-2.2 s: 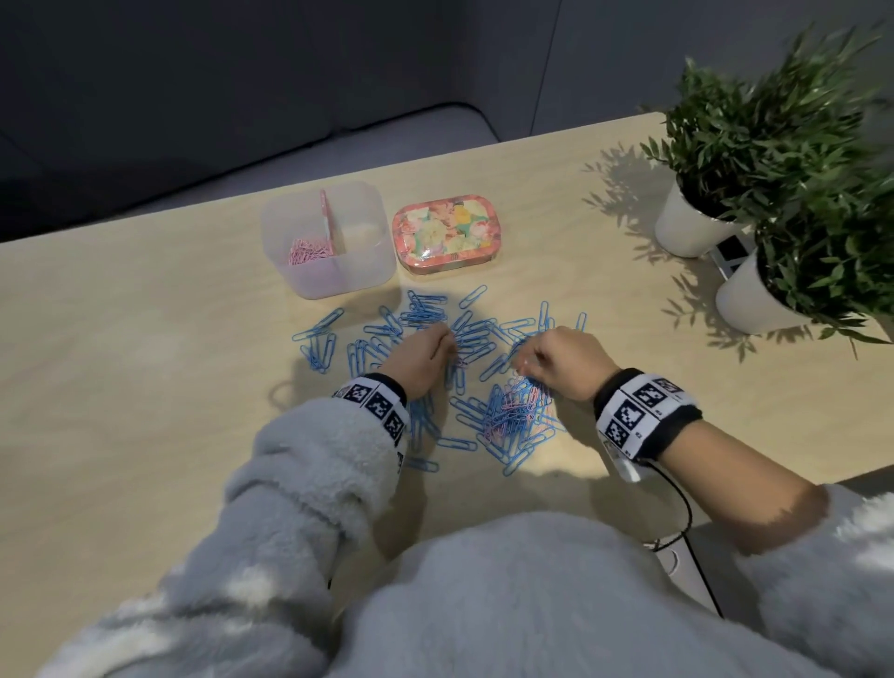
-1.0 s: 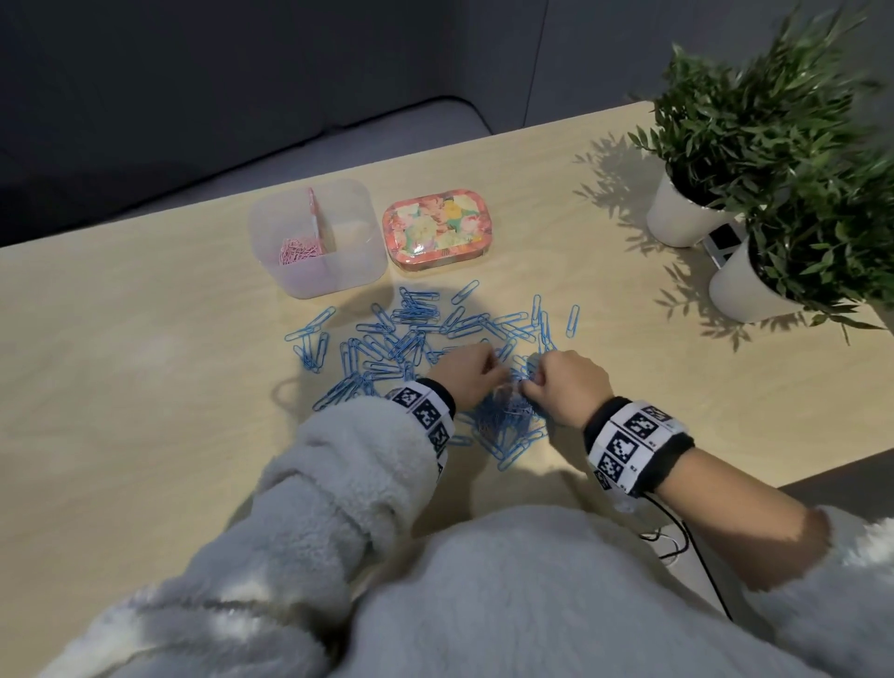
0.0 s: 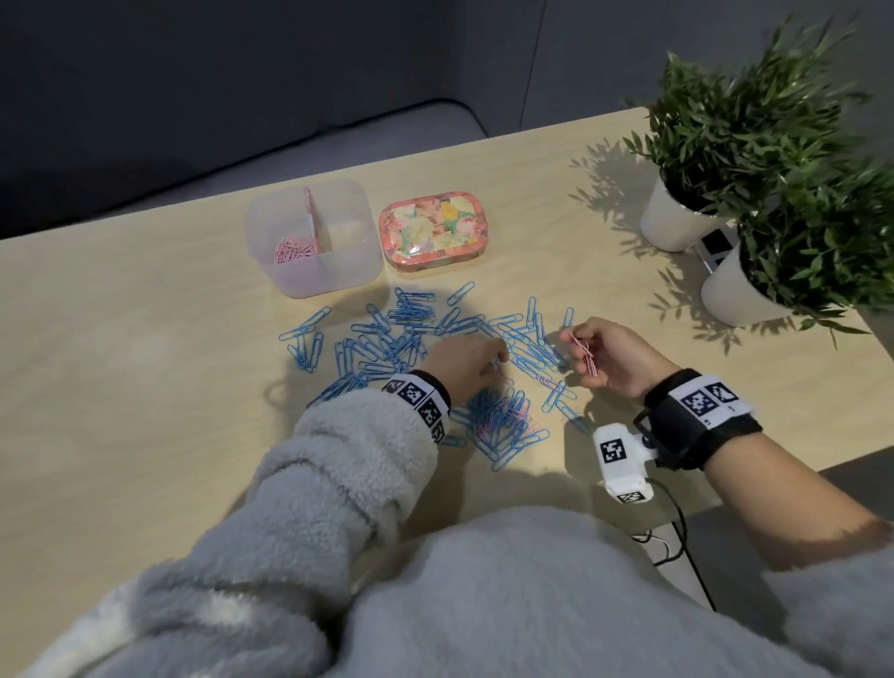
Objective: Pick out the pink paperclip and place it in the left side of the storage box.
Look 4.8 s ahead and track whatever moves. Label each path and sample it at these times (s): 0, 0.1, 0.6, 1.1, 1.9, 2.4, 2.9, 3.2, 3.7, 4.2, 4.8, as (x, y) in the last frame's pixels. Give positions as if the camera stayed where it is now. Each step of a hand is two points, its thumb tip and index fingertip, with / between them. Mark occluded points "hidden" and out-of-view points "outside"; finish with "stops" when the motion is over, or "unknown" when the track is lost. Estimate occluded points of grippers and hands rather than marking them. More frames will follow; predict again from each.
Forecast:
bunch of pink paperclips: (587, 355) (581, 353) (554, 342) hidden hidden hidden hidden hidden hidden (531, 369) hidden
left hand: (495, 367)/(500, 357) (498, 370)/(497, 364) (379, 262)/(375, 274) (277, 233)/(291, 224) (360, 339)/(380, 334) (489, 415)/(486, 384) (458, 353)/(453, 363) (423, 343)/(431, 347) (467, 387)/(462, 384) (465, 408)/(463, 404) (441, 371)/(457, 366)
right hand: (570, 335)/(564, 338) (554, 345)/(570, 359) (542, 351)/(552, 357) (384, 225)/(378, 233) (416, 274)/(413, 285) (518, 420)/(531, 411) (530, 357)/(522, 366) (482, 410)/(469, 401) (505, 367)/(509, 368) (521, 353)/(516, 359) (478, 421)/(482, 410)

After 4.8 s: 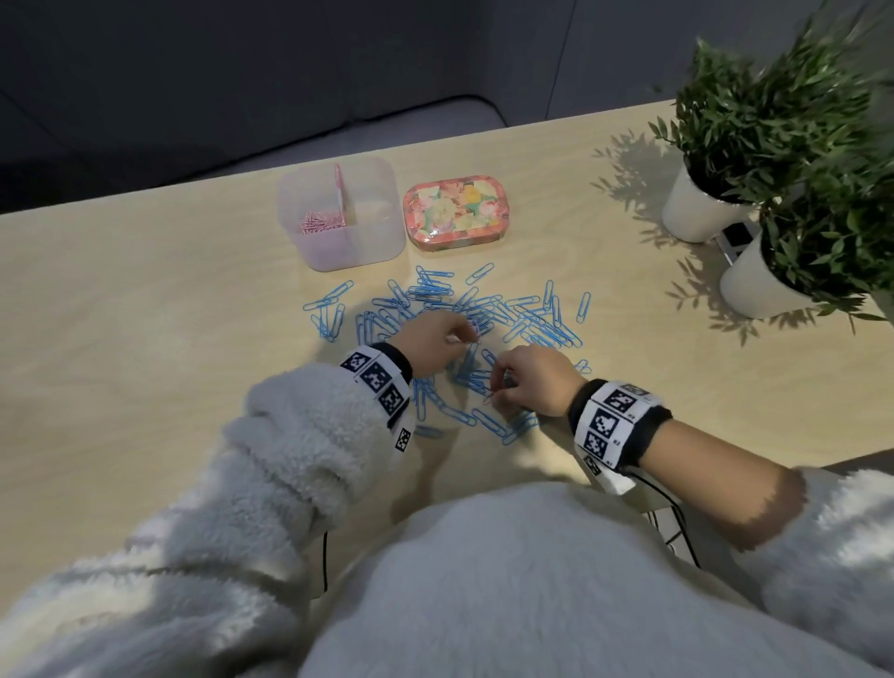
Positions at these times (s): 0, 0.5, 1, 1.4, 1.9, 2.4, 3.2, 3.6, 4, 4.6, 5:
bunch of pink paperclips: hidden hidden hidden (557, 372) (626, 330) (631, 337) (598, 386) (603, 383) (608, 379) (583, 390) (595, 367)
left hand: (457, 345)/(473, 342) (477, 324)/(477, 324) (480, 324)/(492, 325) (506, 394)/(511, 387) (504, 389)/(510, 382) (501, 364)/(501, 369) (515, 359)/(512, 357) (511, 367)/(508, 364) (514, 367)/(508, 366) (548, 393)/(533, 393) (535, 399)/(525, 401)
right hand: (491, 396)/(495, 386) (568, 350)/(552, 342) (527, 378)/(541, 377) (549, 382)/(542, 381) (593, 343)/(589, 344) (608, 343)/(609, 340) (576, 404)/(595, 402) (604, 373)/(598, 366) (584, 395)/(601, 395) (576, 399)/(560, 410) (573, 378)/(583, 362)

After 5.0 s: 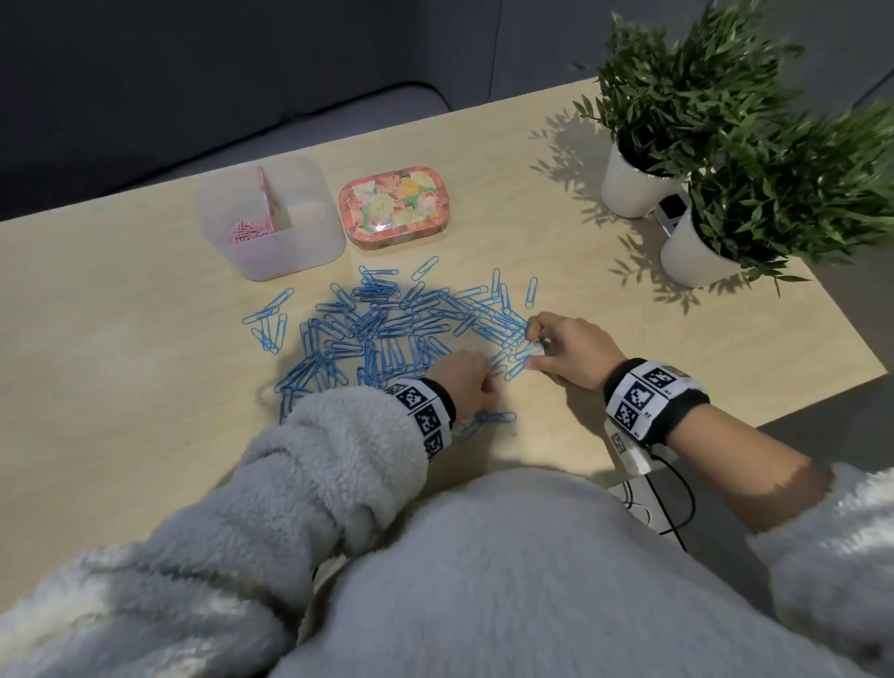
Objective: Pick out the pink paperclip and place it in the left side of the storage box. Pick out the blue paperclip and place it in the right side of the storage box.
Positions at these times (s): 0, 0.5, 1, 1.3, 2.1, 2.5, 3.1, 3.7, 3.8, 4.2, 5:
bunch of pink paperclips: (547, 352) (559, 323) (442, 274) (279, 193) hidden hidden hidden hidden hidden hidden hidden
bunch of blue paperclips: hidden hidden hidden hidden hidden hidden hidden (331, 330) (332, 333) (334, 304) (302, 216)
left hand: (490, 391)/(481, 393) (488, 389)/(484, 388) (330, 312)/(332, 324) (215, 326)/(217, 339) (246, 212)/(253, 204) (340, 383)/(345, 358) (290, 324)/(279, 305) (313, 348)/(304, 333) (314, 340)/(306, 333) (314, 338)/(307, 338) (282, 228)/(283, 223)
right hand: (526, 365)/(535, 348) (543, 337)/(540, 338) (444, 258)/(422, 261) (288, 179)/(269, 180) (401, 240)/(383, 248) (405, 335)/(387, 325) (351, 289)/(357, 285) (331, 337)/(333, 327) (339, 330)/(335, 330) (336, 302)/(334, 299) (297, 174)/(305, 167)

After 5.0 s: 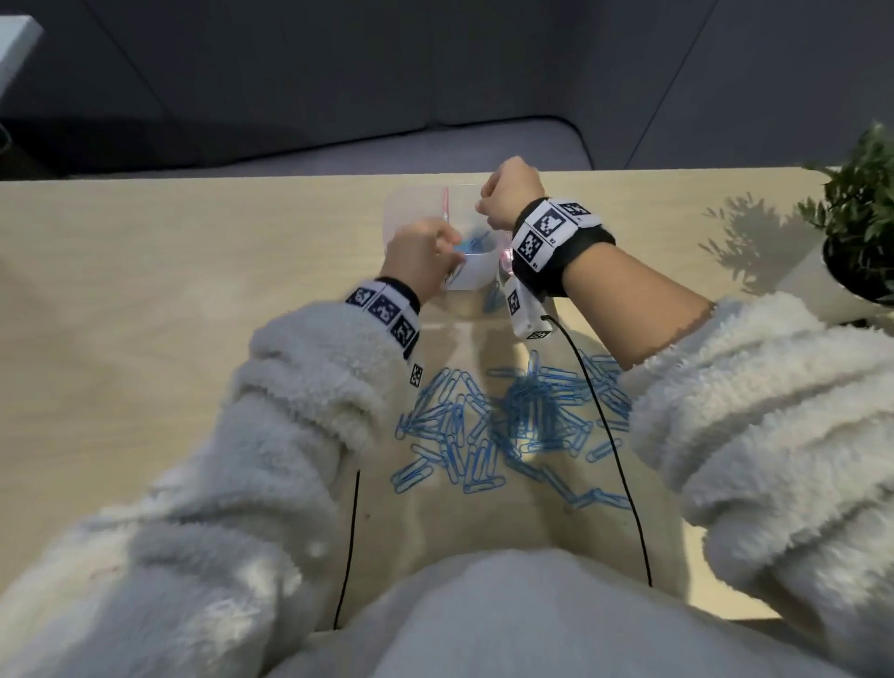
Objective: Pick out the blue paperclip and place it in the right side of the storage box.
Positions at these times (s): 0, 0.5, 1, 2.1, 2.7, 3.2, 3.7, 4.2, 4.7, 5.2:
bunch of blue paperclips: hidden hidden hidden (430, 398) (476, 229) hidden hidden hidden hidden hidden
bunch of blue paperclips: hidden hidden hidden hidden hidden hidden (424, 421) (450, 354) hidden hidden
bunch of blue paperclips: hidden hidden hidden hidden hidden hidden (405, 437) (408, 426) (414, 416) (473, 232)
left hand: (459, 253)/(458, 248) (466, 230)/(478, 227) (401, 402)/(392, 381) (416, 394)/(419, 387) (459, 228)/(465, 224) (445, 402)/(421, 358) (406, 450)/(400, 427) (401, 426)/(401, 422) (400, 416)/(403, 410) (467, 236)/(465, 221)
right hand: (480, 203)/(486, 197) (524, 288)/(512, 293) (470, 376)/(458, 358) (480, 286)/(476, 292) (518, 220)/(501, 236) (484, 383)/(480, 365) (437, 419)/(426, 406) (455, 358)/(456, 357) (485, 220)/(476, 213) (507, 385)/(491, 383)

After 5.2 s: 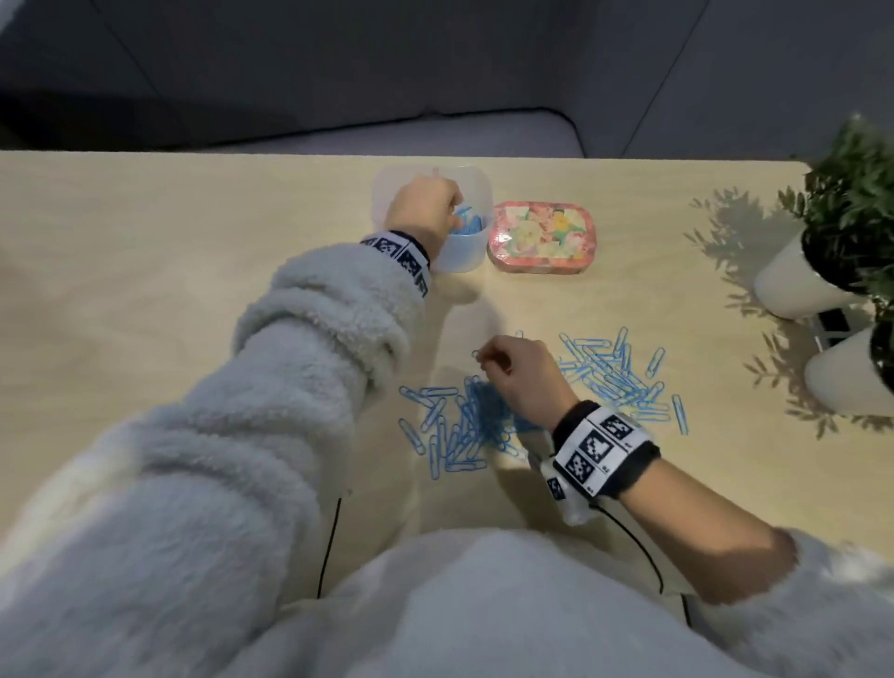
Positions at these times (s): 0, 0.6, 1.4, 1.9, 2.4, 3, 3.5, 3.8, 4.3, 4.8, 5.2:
bunch of blue paperclips: hidden hidden (438, 398) (461, 193) hidden hidden hidden hidden hidden hidden hidden
bunch of blue paperclips: hidden hidden hidden hidden hidden (512, 375) (503, 373) (519, 259) (464, 222) hidden hidden
bunch of blue paperclips: hidden hidden hidden hidden hidden hidden (485, 377) (469, 367) (474, 295) (478, 217) hidden
left hand: (455, 217)/(454, 202) (429, 477)/(410, 375) (411, 409)/(405, 403) (427, 330)/(422, 326) (476, 216)/(476, 221) (501, 401)/(492, 354) (477, 374)/(478, 365) (458, 368)/(460, 359) (446, 261)/(444, 258) (478, 220)/(475, 224) (513, 407)/(513, 367)
right hand: (491, 365)/(476, 363) (442, 478)/(428, 384) (470, 422)/(458, 406) (474, 197)/(472, 200) (555, 306)/(540, 304) (529, 396)/(507, 348) (534, 396)/(526, 388) (519, 267)/(524, 273) (465, 196)/(465, 192) (614, 311)/(609, 309) (578, 377)/(585, 355)

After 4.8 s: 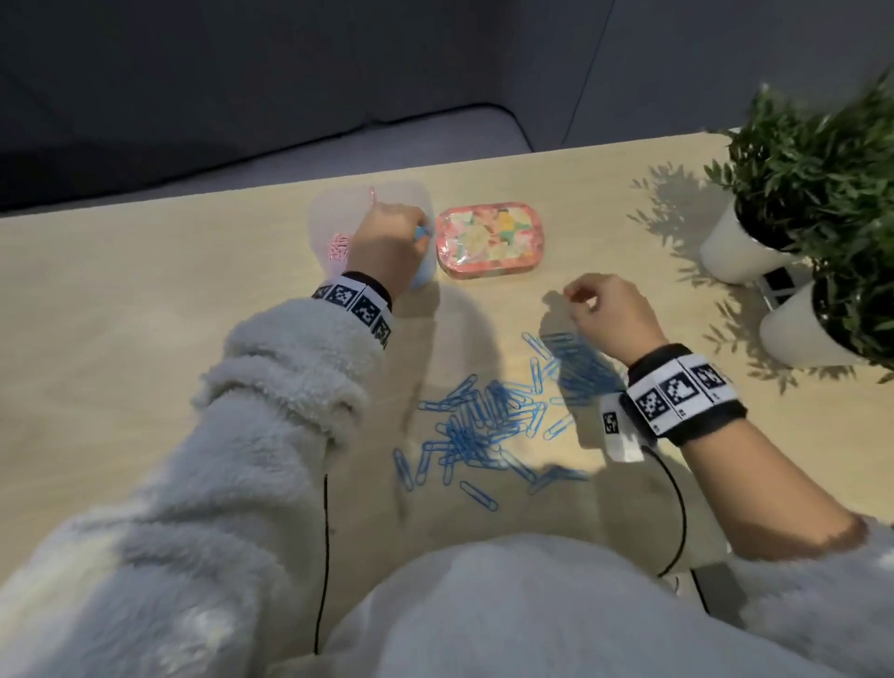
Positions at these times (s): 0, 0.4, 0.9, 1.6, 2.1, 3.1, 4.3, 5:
bunch of blue paperclips: hidden hidden (510, 345) (496, 376) (413, 201) hidden hidden hidden
bunch of blue paperclips: hidden hidden hidden hidden hidden (615, 386) (508, 389) (480, 291)
left hand: (420, 236)/(419, 240) (486, 416)/(481, 375) (469, 411)/(483, 358) (432, 385)/(438, 382) (419, 382)/(423, 377) (469, 322)/(467, 321) (453, 335)/(450, 332) (403, 222)/(399, 227)
right hand: (569, 305)/(564, 303) (546, 375)/(549, 351) (534, 352)/(517, 332) (503, 377)/(496, 376) (412, 209)/(418, 205) (616, 395)/(627, 380) (513, 393)/(504, 385) (474, 300)/(476, 302)

